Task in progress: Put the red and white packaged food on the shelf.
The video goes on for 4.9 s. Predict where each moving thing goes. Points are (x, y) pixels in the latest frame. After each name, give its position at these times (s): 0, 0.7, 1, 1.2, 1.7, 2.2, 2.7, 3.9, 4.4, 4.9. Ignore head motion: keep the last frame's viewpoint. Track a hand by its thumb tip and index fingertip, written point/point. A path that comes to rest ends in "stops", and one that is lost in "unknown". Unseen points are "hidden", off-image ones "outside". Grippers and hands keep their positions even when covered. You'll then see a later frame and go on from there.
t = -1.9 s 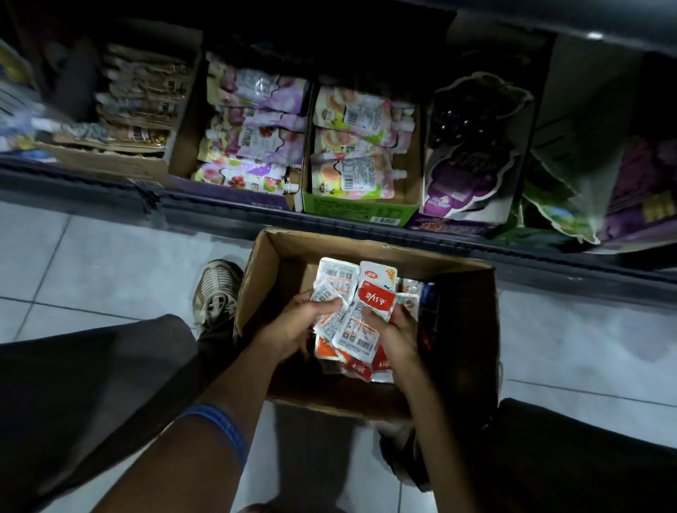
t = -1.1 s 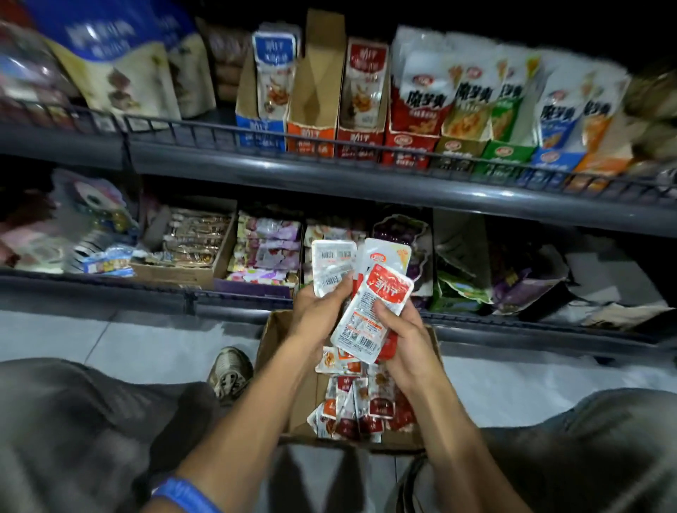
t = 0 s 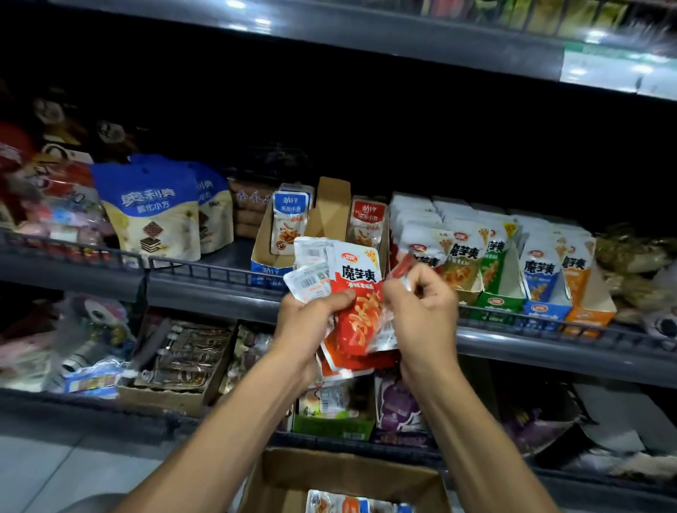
bunch of red, orange and white snack packets: (336, 307) (303, 265) (286, 253) (286, 248) (292, 250) (294, 249) (340, 250) (420, 316) (419, 319) (390, 295)
red and white fish snack packet: (394, 301) (388, 252) (364, 188) (364, 206) (354, 226) hidden hidden (394, 223) stops
red and white konjac snack packet: (357, 296) (322, 251) (305, 239) (307, 235) (311, 237) (317, 213) (390, 198) (432, 251) (424, 253) (422, 250)
red and white konjac snack packet: (365, 360) (327, 299) (308, 270) (303, 262) (304, 263) (301, 245) (350, 236) (437, 309) (434, 311) (427, 278)
left hand: (358, 296)/(351, 278) (317, 246)/(309, 238) (300, 235)/(293, 234) (299, 231)/(292, 229) (303, 230)/(296, 228) (315, 232)/(308, 222) (367, 243)/(361, 227) (409, 336)/(427, 309) (409, 343)/(424, 316) (417, 300)/(413, 277)
right hand: (383, 286)/(401, 300) (381, 223)/(391, 207) (371, 178)/(378, 161) (376, 191)/(377, 181) (355, 192)/(359, 183) (316, 217)/(326, 196) (376, 214)/(382, 201) (430, 260)/(433, 260) (430, 256)/(437, 250) (451, 263)/(449, 282)

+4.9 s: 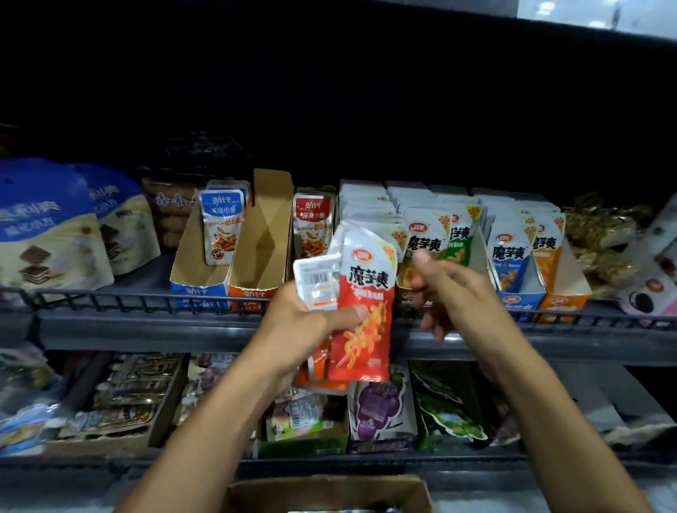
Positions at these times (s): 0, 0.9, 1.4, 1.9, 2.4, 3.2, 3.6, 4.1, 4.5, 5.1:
bunch of red, orange and white snack packets: (336, 312) (375, 331) (372, 330) (369, 328) (344, 310) (333, 321) (325, 322) (221, 291) (198, 277) (197, 271)
red and white konjac snack packet: (363, 304) (401, 255) (394, 256) (376, 258) (355, 265) stops
orange and white fish snack packet: hidden hidden hidden hidden (372, 268) (361, 273) (376, 257) (286, 206) (235, 202) (244, 214)
orange and white fish snack packet: hidden hidden hidden hidden hidden (333, 213) (326, 245) (212, 232) (176, 228) (175, 221)
left hand: (368, 315)/(362, 286) (361, 355)/(376, 312) (363, 355)/(378, 313) (359, 356)/(377, 320) (367, 316)/(363, 286) (356, 295)/(352, 273) (341, 286)/(327, 266) (224, 255)/(225, 253) (191, 245)/(197, 246) (191, 239)/(193, 239)
right hand: (404, 268)/(406, 287) (388, 274)/(393, 265) (394, 276)/(395, 281) (383, 278)/(390, 281) (407, 262)/(402, 286) (359, 301)/(363, 273) (393, 274)/(387, 268) (343, 235)/(334, 222) (286, 167)/(278, 161) (276, 199)/(274, 193)

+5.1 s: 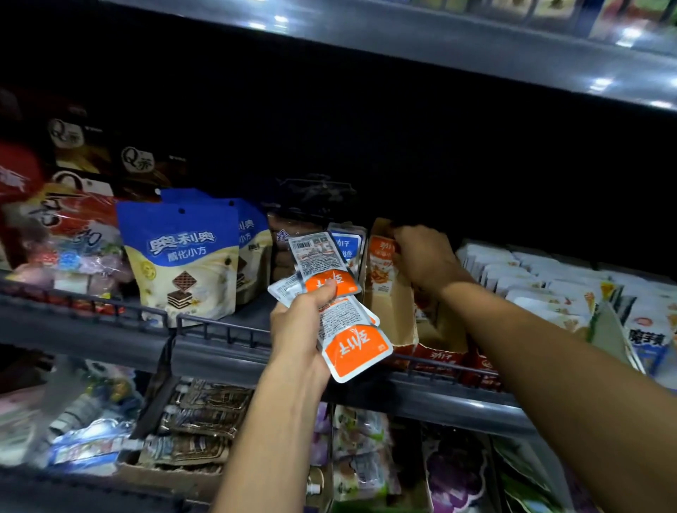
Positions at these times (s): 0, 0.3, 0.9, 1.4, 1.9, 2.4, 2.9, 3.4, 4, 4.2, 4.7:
bunch of red, orange and white snack packets: (338, 317) (346, 317) (341, 332) (345, 333) (325, 333) (324, 334) (326, 331) (332, 332) (338, 307) (348, 262) (379, 296)
orange and white fish snack packet: (381, 264) (383, 263) (393, 325) (393, 325) (393, 325) hidden hidden hidden hidden hidden hidden
orange and white fish snack packet: (324, 265) (344, 263) (404, 257) (383, 275) (387, 307) (376, 322) (383, 286) (383, 272) (392, 258) stops
left hand: (341, 285)/(333, 283) (356, 286)/(347, 283) (359, 293)/(353, 291) (373, 304)/(359, 290) (347, 302)/(334, 289) (344, 302)/(330, 291) (345, 301)/(332, 289) (351, 300)/(340, 289) (338, 264)/(334, 265) (349, 275)/(357, 264) (376, 305)/(362, 265)
right hand: (394, 248)/(391, 242) (366, 228)/(375, 237) (415, 245)/(410, 236) (397, 246)/(384, 233) (405, 293)/(398, 282) (384, 332)/(372, 312) (382, 279)/(366, 263) (378, 248)/(368, 234) (347, 338)/(344, 306) (377, 292)/(374, 274) (407, 258)/(385, 228)

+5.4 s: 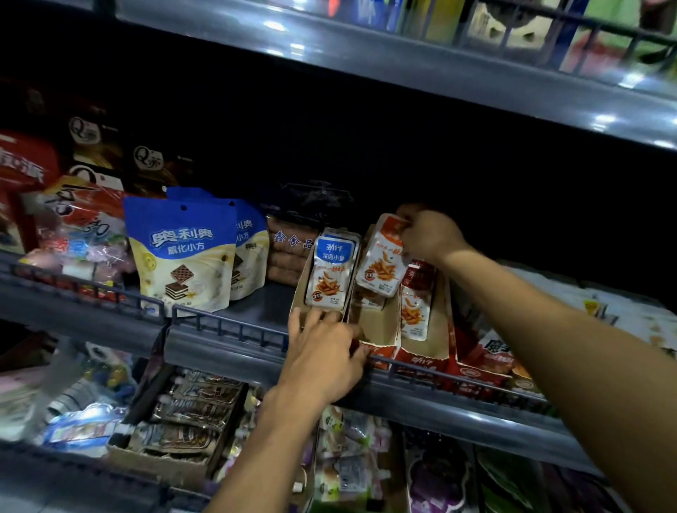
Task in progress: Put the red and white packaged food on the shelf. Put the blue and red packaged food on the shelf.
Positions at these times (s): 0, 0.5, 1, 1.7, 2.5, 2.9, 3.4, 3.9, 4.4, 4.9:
bunch of red, orange and white snack packets: (384, 255) (373, 283) stops
left hand: (369, 342)/(362, 324) (367, 339)/(360, 337) (364, 342)/(359, 307) (359, 358)/(358, 316) (362, 363)/(358, 312) (386, 381)/(347, 306) outside outside outside outside
right hand: (402, 231)/(395, 217) (381, 254)/(376, 252) (390, 300)/(396, 267) (407, 340)/(400, 328) (420, 331)/(420, 319) (390, 395)/(419, 308) outside outside outside outside

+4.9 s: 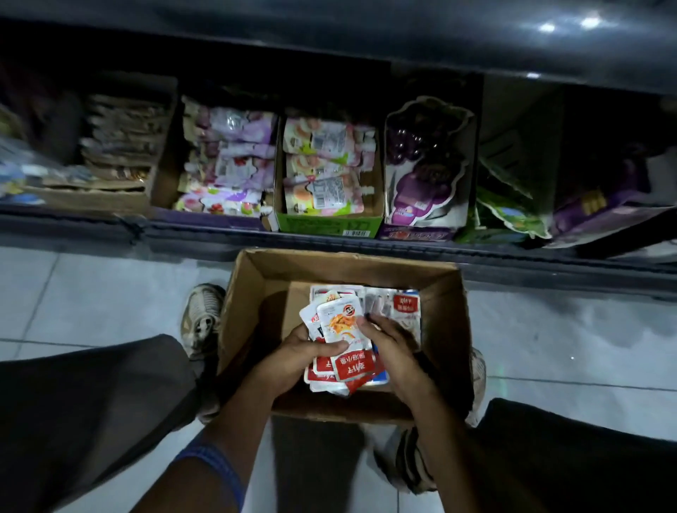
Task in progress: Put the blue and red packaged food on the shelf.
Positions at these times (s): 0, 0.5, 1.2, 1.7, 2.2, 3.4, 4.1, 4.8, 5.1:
bunch of blue, red and white snack packets: (341, 344) (328, 270) (277, 147) (266, 107) outside outside outside outside outside
blue and white fish snack packet: (370, 378) (366, 334) (441, 246) (602, 143) outside outside outside stops
blue and white fish snack packet: hidden (373, 247) (396, 139) (484, 38) outside outside outside outside outside
red and white fish snack packet: (347, 338) (331, 249) (294, 139) (295, 113) hidden outside outside outside outside
left hand: (349, 347)/(345, 325) (346, 283)/(339, 244) (308, 136)/(312, 101) (309, 96)/(318, 69) outside outside outside outside outside
right hand: (354, 317)/(359, 314) (383, 298)/(366, 274) (440, 238)/(449, 208) (599, 130)/(556, 103) unknown

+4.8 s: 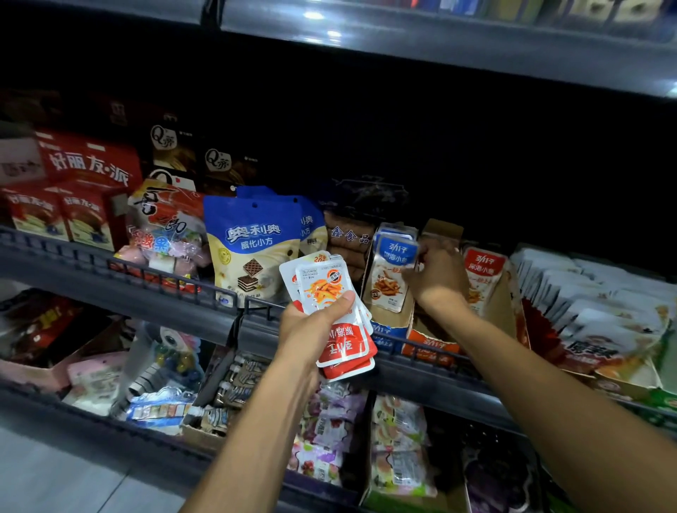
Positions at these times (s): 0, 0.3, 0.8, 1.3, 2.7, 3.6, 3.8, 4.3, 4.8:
bunch of blue, red and white snack packets: (330, 314) (331, 312) (354, 305) (380, 306) (432, 357) (566, 389) (591, 417) (583, 407) (585, 403)
red and white fish snack packet: (331, 312) (332, 308) (388, 272) (490, 231) hidden (484, 285) stops
red and white konjac snack packet: hidden hidden (346, 300) (377, 301) (443, 322) outside outside (662, 365) (627, 366)
left hand: (354, 295)/(339, 293) (355, 294)/(342, 290) (378, 295)/(372, 283) (403, 294)/(390, 284) (473, 328)/(448, 307) (568, 442)/(580, 386) (550, 445)/(586, 395) (540, 418)/(571, 372) (532, 418)/(579, 377)
right hand: (404, 269)/(415, 249) (384, 270)/(394, 261) (390, 297)/(397, 294) (516, 239)/(520, 217) (427, 289)/(425, 259) outside outside (663, 368)/(672, 366) (634, 370)/(641, 360)

